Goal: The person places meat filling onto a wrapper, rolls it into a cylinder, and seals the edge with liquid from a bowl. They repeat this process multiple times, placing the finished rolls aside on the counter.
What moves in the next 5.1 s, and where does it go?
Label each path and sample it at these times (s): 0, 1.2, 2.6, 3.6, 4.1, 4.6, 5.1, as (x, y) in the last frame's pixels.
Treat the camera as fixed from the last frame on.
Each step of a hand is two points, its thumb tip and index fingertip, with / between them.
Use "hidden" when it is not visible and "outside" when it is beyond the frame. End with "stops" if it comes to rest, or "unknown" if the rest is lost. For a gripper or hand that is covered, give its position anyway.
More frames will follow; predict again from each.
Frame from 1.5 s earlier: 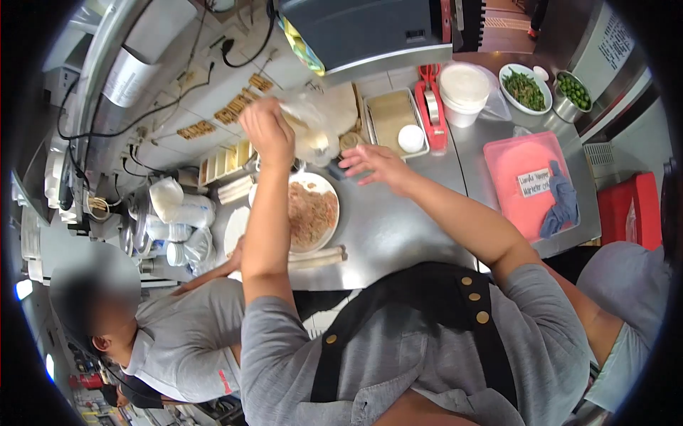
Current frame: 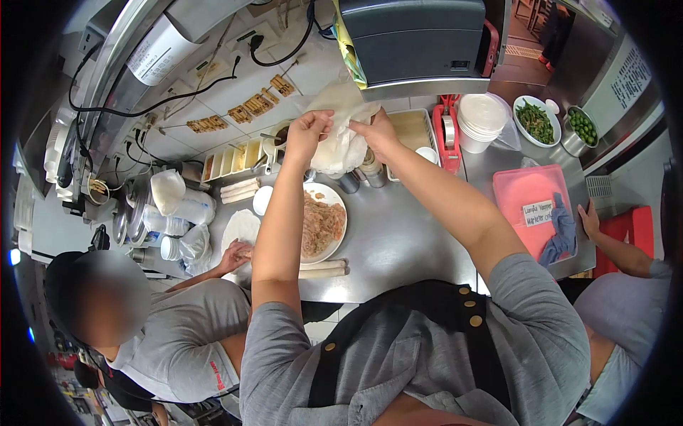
round white lumpia wrapper: hidden (381, 190) (413, 237) stops
left hand: (332, 120)/(332, 111) (350, 186)/(342, 168) (379, 268)/(384, 266) (350, 226)/(335, 202) (328, 231)/(324, 213) (335, 241)/(335, 206) (336, 232)/(340, 222)
right hand: (345, 123)/(359, 104) (401, 168)/(399, 169) (452, 263)/(448, 257) (463, 247)/(459, 240) (459, 246)/(454, 238) (469, 251)/(465, 245) (468, 249)/(465, 244)

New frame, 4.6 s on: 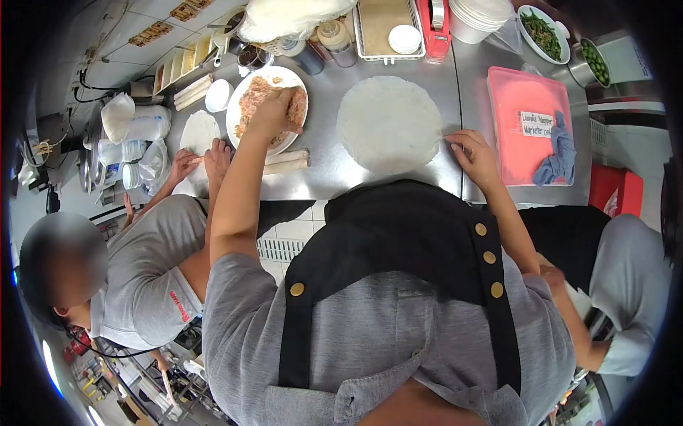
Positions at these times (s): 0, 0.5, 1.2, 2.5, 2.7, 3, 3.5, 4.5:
portion of meat filling: hidden (296, 108) hidden (416, 130) (419, 131) (426, 132) (428, 132) (412, 132)
left hand: (295, 129)/(294, 88) (295, 118)/(300, 106) (415, 130)/(420, 125) (411, 140)/(411, 127) (418, 142)/(419, 129) (423, 141)/(425, 121) (425, 138)/(421, 133) (332, 111)/(318, 92)
right hand: (456, 147)/(452, 139) (455, 145)/(452, 138) (431, 133)/(433, 120) (426, 139)/(425, 127) (426, 142)/(423, 126) (431, 139)/(429, 125) (431, 140)/(434, 132) (422, 134)/(422, 115)

